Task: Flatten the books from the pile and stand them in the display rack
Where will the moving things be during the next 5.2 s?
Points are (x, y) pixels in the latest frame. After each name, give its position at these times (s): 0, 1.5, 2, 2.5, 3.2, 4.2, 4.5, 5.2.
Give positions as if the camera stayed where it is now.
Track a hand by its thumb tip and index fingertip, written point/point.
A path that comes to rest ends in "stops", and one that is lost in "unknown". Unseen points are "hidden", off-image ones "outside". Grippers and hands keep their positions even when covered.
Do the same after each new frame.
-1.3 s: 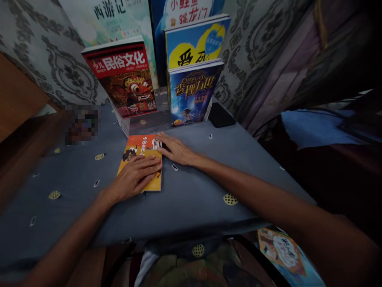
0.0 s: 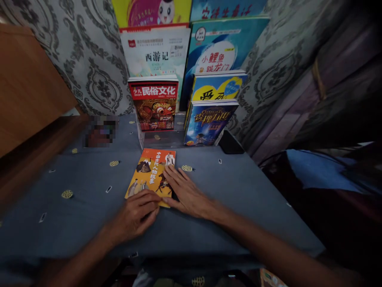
orange book with ancient Chinese figures: (153, 175) (165, 173) (168, 164) (171, 170) (174, 171) (170, 165) (170, 160) (162, 162)
left hand: (156, 209)/(164, 211) (152, 154)/(151, 155) (143, 146)/(151, 151) unknown
right hand: (162, 200)/(160, 172) (175, 151)/(173, 150) (189, 152)/(185, 154) (187, 174)/(184, 164) (187, 175)/(184, 171) (190, 165)/(181, 157) (189, 161)/(185, 161) (184, 168)/(178, 159)

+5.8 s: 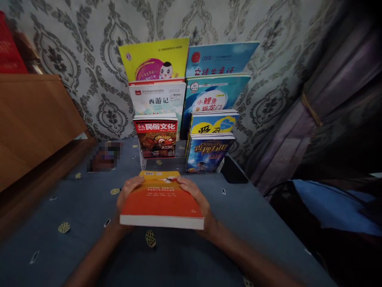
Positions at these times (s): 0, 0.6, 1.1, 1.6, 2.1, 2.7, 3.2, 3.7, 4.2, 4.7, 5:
orange book with ancient Chinese figures: (161, 198) (158, 179) (160, 155) stops
black animal book with lion cover: (104, 155) (104, 155) (104, 155) (104, 155) (104, 155) (104, 155) (103, 158) (104, 159) (105, 158) (108, 199) (114, 208)
left hand: (140, 200)/(140, 183) (146, 188)/(144, 173) (143, 151)/(143, 152) (141, 147)/(142, 153) (141, 147)/(140, 149) (140, 150)/(139, 150) (116, 163)/(110, 159) (112, 164)/(111, 164) (111, 165)/(113, 166) (110, 170)/(110, 165) (115, 181)/(117, 174)
right hand: (180, 208)/(178, 186) (175, 187)/(171, 173) (175, 157)/(173, 152) (176, 156)/(174, 148) (173, 161)/(174, 151) (174, 161)/(174, 149) (174, 167)/(176, 152) (168, 183)/(167, 166) (166, 187)/(163, 173) (166, 187)/(162, 174) (165, 188)/(159, 177)

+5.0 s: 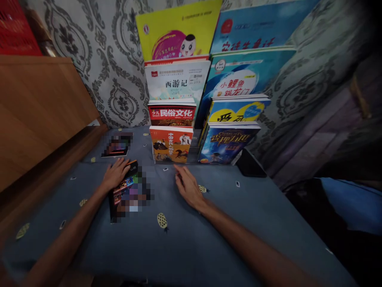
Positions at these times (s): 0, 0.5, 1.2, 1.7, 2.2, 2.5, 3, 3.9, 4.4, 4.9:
black animal book with lion cover: (127, 191) (173, 216) (171, 220) (170, 220) (171, 218) (171, 218) (172, 215) (169, 215) (174, 204) (177, 203)
left hand: (127, 167)/(129, 161) (145, 188)/(150, 179) (139, 217)/(144, 204) (141, 215)/(146, 201) (158, 212)/(160, 198) (179, 212)/(181, 197) (197, 231)/(203, 216) (181, 260)/(203, 253) (155, 239)/(187, 237) (146, 245)/(171, 231)
right hand: (177, 176)/(171, 166) (145, 249)/(141, 220) (138, 220)/(136, 198) (158, 194)/(155, 181) (163, 184)/(155, 177) (163, 185)/(156, 178) (162, 185)/(155, 178) (162, 190)/(156, 180) (181, 187)/(179, 173) (186, 186)/(185, 175)

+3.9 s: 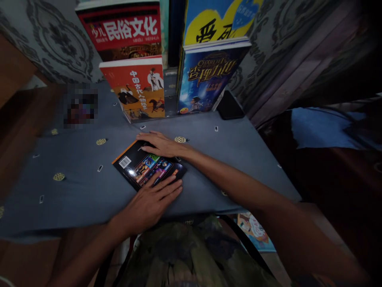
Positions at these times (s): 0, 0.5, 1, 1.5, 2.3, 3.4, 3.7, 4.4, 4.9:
black animal book with lion cover: (149, 168) (153, 158) (157, 156) (155, 156) (156, 157) (157, 191) (156, 142) (154, 132) (160, 143)
left hand: (164, 198)/(183, 190) (140, 189)/(168, 182) (132, 195)/(153, 181) (133, 197)/(146, 185) (133, 196)/(146, 181) (116, 206)/(127, 184) (118, 132)/(131, 128) (126, 118)/(133, 117) (137, 127)/(137, 124)
right hand: (141, 148)/(134, 140) (161, 142)/(159, 129) (166, 140)/(165, 129) (133, 195)/(125, 175) (146, 143)/(143, 130) (179, 171)/(160, 168) (180, 154)/(166, 154) (170, 134)/(160, 135) (174, 135)/(167, 137)

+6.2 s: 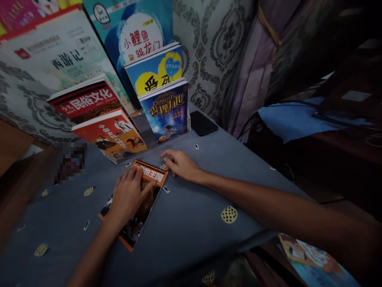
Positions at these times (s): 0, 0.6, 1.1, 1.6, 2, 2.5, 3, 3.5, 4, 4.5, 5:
black animal book with lion cover: (135, 202) (135, 196) (135, 196) (133, 198) (131, 196) (135, 191) (132, 193) stops
left hand: (151, 180)/(144, 171) (161, 184)/(158, 182) (162, 182)/(159, 183) (162, 186)/(161, 181) (156, 180)/(154, 167) (147, 225)/(151, 192) (142, 226)/(146, 213) (138, 224)/(146, 214) (136, 229)/(143, 212) (107, 231)/(114, 220) (109, 241)/(114, 225)
right hand: (165, 160)/(158, 159) (162, 160)/(155, 160) (160, 161)/(154, 163) (159, 169)/(164, 178) (159, 165)/(153, 168) (156, 176)/(148, 166) (152, 187)/(145, 186) (148, 206)/(143, 209) (149, 231)/(147, 228) (149, 229)/(147, 229) (101, 258)/(98, 226)

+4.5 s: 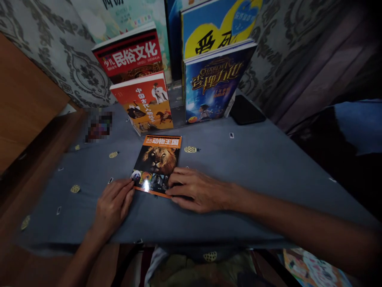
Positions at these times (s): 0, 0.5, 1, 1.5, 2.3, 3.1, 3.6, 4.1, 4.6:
left hand: (131, 191)/(137, 184) (131, 199)/(136, 188) (134, 198)/(137, 184) (135, 195)/(138, 184) (167, 149)/(173, 141) (159, 199)/(173, 198) (158, 182)/(169, 170) (151, 156)/(151, 146) (143, 150)/(143, 143)
right hand: (171, 200)/(167, 200) (125, 209)/(122, 184) (137, 169)/(136, 155) (159, 152)/(158, 140) (179, 151)/(173, 137) (175, 156)/(172, 142) (167, 170)/(163, 154) (161, 186)/(158, 165) (168, 178)/(164, 159)

